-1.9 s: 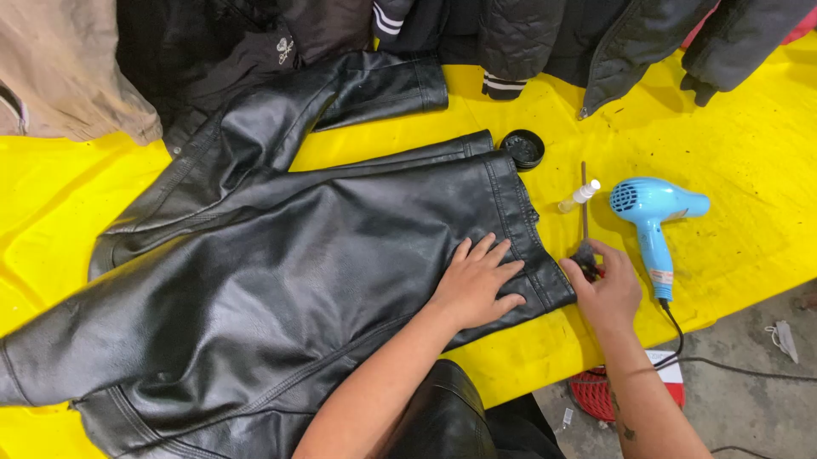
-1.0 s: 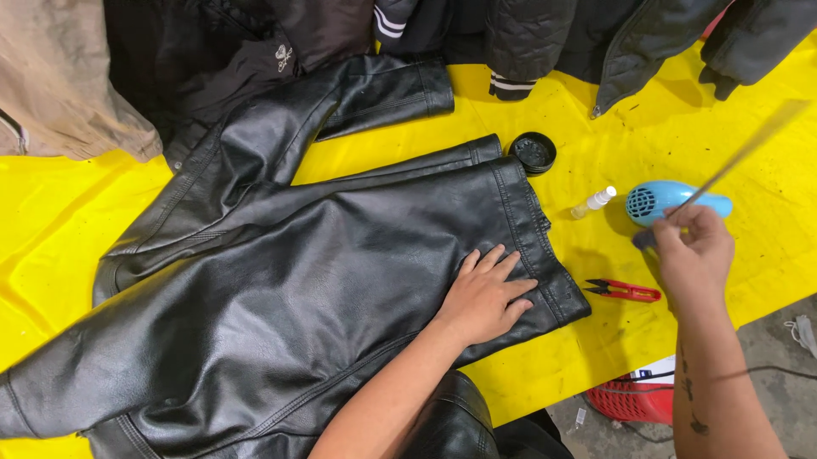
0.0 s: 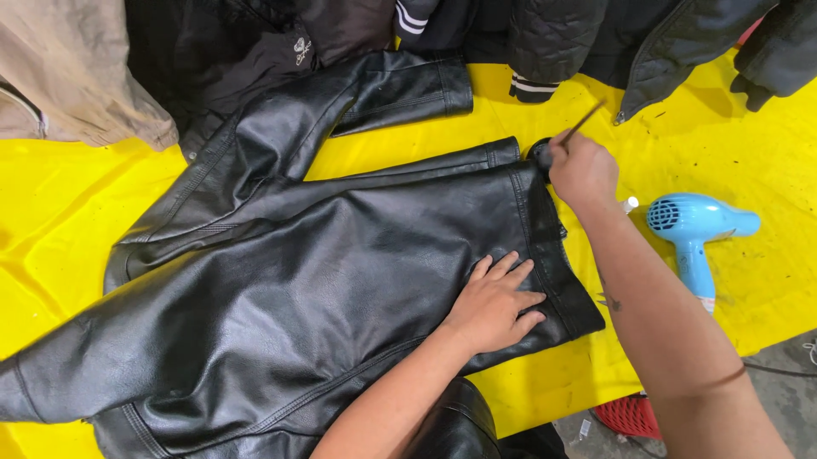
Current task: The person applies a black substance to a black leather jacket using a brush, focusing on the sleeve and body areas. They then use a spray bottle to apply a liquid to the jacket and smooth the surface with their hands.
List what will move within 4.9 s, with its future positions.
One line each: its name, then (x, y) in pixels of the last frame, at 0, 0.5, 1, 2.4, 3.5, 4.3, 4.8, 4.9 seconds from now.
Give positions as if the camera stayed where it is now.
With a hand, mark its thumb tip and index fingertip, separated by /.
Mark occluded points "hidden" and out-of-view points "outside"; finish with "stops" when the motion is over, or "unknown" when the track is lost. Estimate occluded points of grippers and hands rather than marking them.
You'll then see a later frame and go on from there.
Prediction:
long-handled brush with dark head: (571, 133) (612, 205) (576, 246) (499, 269) (562, 235) (502, 268) (519, 251) (545, 226)
left hand: (540, 317)/(542, 299) (542, 316)/(541, 298) (525, 282)/(525, 286) (456, 299)/(467, 264) stops
right hand: (556, 150)/(565, 154) (575, 187)/(573, 182) (531, 255)/(531, 256) (469, 296)/(478, 291) (527, 253)/(529, 250) (475, 278)/(478, 272) (481, 262)/(487, 257) (507, 240)/(512, 236)

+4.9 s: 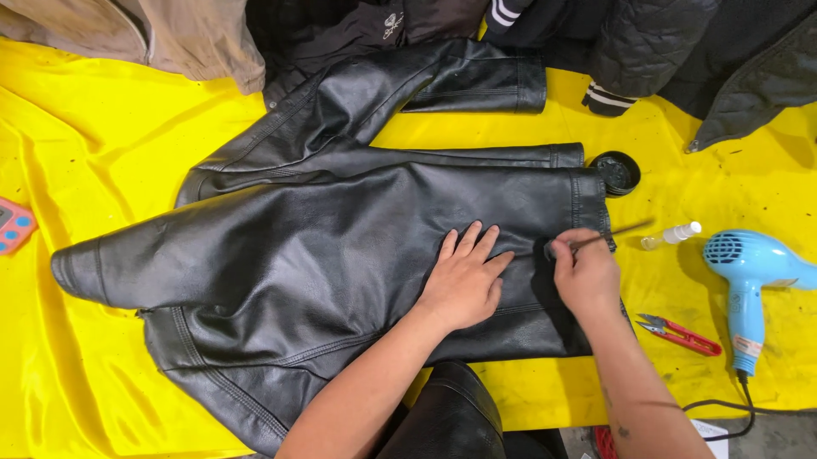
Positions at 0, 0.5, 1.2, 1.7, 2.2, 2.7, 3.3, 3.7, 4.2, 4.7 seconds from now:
long-handled brush with dark head: (599, 237) (604, 226) (581, 285) (551, 260) (579, 297) (596, 284) (580, 284) (582, 269) (585, 302) (579, 290)
right hand: (556, 245)/(561, 242) (559, 242)/(566, 240) (533, 293)/(536, 290) (509, 285)/(513, 279) (515, 292)/(520, 290) (541, 274)/(545, 270) (514, 290)/(518, 287) (531, 258)/(533, 257) (519, 288)/(518, 284) (525, 271)/(525, 268)

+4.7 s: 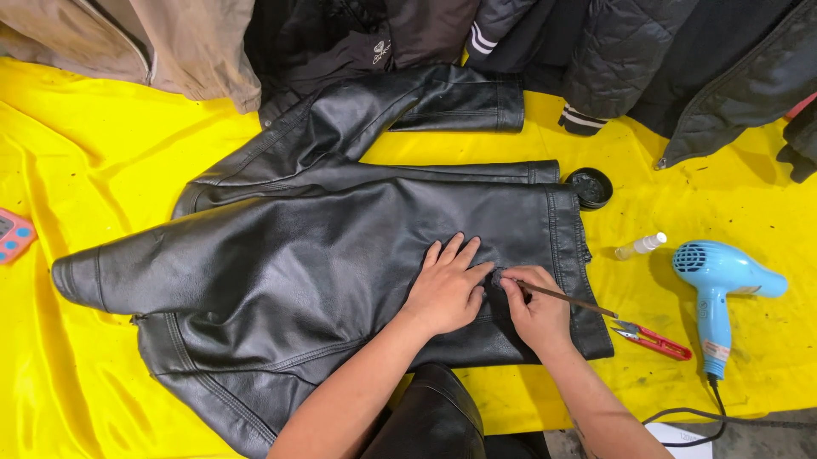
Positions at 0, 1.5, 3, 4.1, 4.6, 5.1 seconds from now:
long-handled brush with dark head: (554, 295) (570, 267) (587, 275) (566, 269) stops
right hand: (504, 278)/(504, 275) (521, 269)/(525, 275) (526, 268)/(528, 264) (513, 275)/(516, 269) stops

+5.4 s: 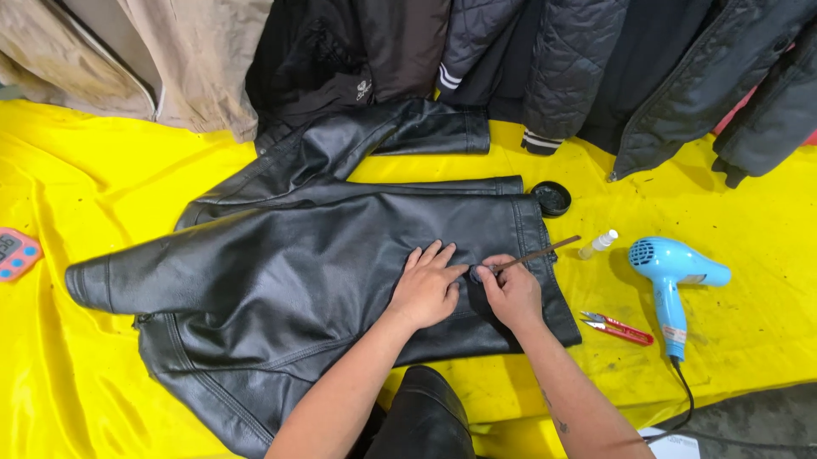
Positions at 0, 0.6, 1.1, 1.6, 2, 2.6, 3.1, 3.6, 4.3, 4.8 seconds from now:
long-handled brush with dark head: (525, 258) (525, 257) (527, 257) (527, 259) (528, 257) (527, 256) (527, 256) (527, 262) (537, 291) (538, 274)
left hand: (454, 286)/(466, 268) (454, 286)/(466, 268) (453, 286)/(465, 268) (454, 285)/(467, 269) (454, 286)/(466, 269) (454, 286)/(466, 270) (453, 287)/(465, 269) (454, 287)/(466, 270) (456, 296)/(464, 273) (447, 314)/(446, 275)
right hand: (482, 269)/(487, 265) (482, 268)/(486, 264) (481, 269)/(486, 264) (482, 269)/(487, 264) (483, 269)/(487, 265) (481, 269)/(487, 265) (481, 269)/(487, 265) (483, 268)/(487, 266) (482, 287)/(487, 282) (491, 278)/(501, 274)

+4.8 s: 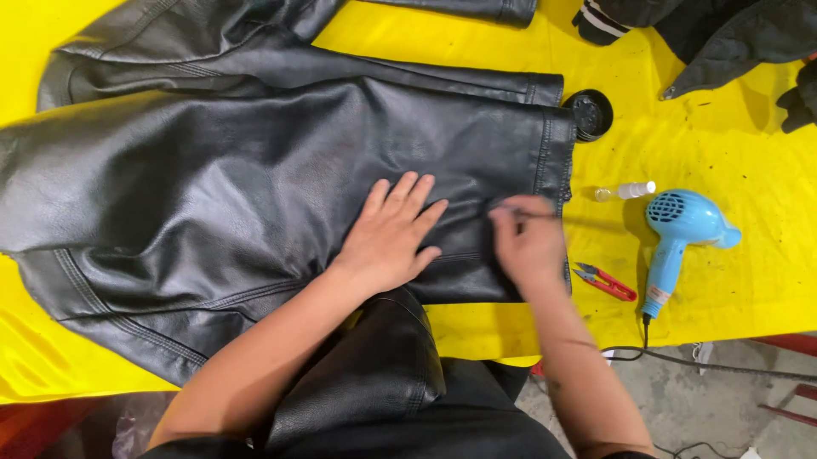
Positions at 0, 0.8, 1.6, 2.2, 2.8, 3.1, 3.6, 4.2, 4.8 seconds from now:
long-handled brush with dark head: (549, 217) (552, 215) (514, 229) (545, 186) (563, 182) (500, 218) (495, 235) (517, 246) (525, 239)
left hand: (436, 253)/(441, 204) (401, 246)/(407, 196) stops
right hand: (493, 210)/(505, 206) (493, 214)/(500, 215) (463, 213)/(472, 207) (494, 170)/(501, 161) (498, 176)/(502, 173) (450, 191)/(458, 183) (440, 220)/(445, 214) (464, 231)/(470, 226) (464, 242)/(484, 261)

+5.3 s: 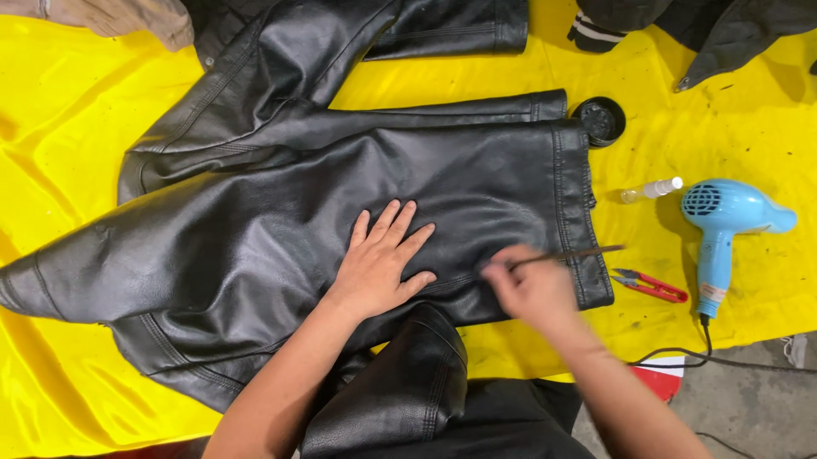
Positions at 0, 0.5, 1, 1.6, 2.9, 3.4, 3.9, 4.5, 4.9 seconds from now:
long-handled brush with dark head: (551, 259) (549, 251) (560, 255) (672, 97) (659, 76) (635, 87) (635, 92) (551, 192) (581, 177)
right hand: (487, 272)/(495, 265) (486, 269)/(496, 262) (495, 272)/(503, 269) (628, 96)/(623, 92) (609, 105)/(625, 116) (604, 113)/(613, 118) (603, 109)/(617, 117) (494, 195)/(490, 206) (527, 190)/(535, 191)

